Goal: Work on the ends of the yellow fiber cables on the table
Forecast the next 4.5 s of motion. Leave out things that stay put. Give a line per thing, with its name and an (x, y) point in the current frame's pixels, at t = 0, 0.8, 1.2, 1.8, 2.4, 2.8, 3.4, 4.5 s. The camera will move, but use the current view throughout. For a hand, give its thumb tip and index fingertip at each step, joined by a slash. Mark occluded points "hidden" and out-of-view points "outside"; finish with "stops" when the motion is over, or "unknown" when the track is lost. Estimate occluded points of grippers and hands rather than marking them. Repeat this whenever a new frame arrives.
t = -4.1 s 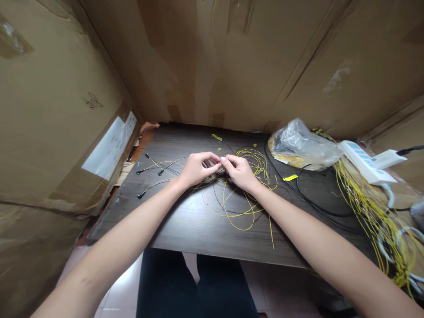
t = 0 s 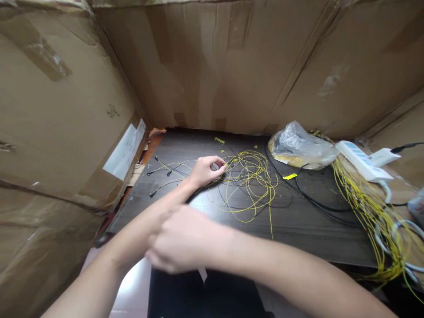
right hand: (146, 254)/(160, 250) (229, 163)/(228, 168) (228, 162)/(230, 169) (227, 161)/(226, 165) (227, 161)/(232, 171) (227, 161)/(231, 170) (228, 162)/(229, 169) (228, 162)/(227, 168)

